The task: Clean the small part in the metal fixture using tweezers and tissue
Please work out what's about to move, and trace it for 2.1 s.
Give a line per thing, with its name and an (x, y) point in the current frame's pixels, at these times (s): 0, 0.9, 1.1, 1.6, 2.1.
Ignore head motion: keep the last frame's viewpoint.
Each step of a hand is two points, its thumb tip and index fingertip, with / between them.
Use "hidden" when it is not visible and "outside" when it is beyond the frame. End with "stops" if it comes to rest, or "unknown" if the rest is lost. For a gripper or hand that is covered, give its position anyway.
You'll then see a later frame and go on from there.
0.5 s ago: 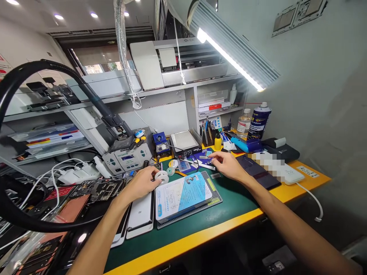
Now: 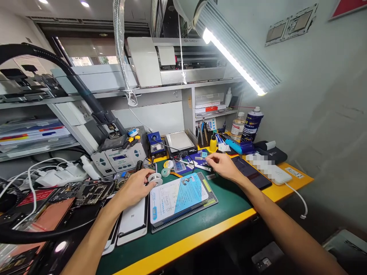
left hand: (156, 181)/(156, 174) (148, 173)/(150, 173) (141, 170)/(145, 171) (143, 174)/(149, 176) (146, 176)/(151, 179)
right hand: (205, 159)/(208, 162) (170, 140)/(172, 138) (158, 139)/(160, 138) (153, 137)/(155, 136) (157, 138)/(159, 137)

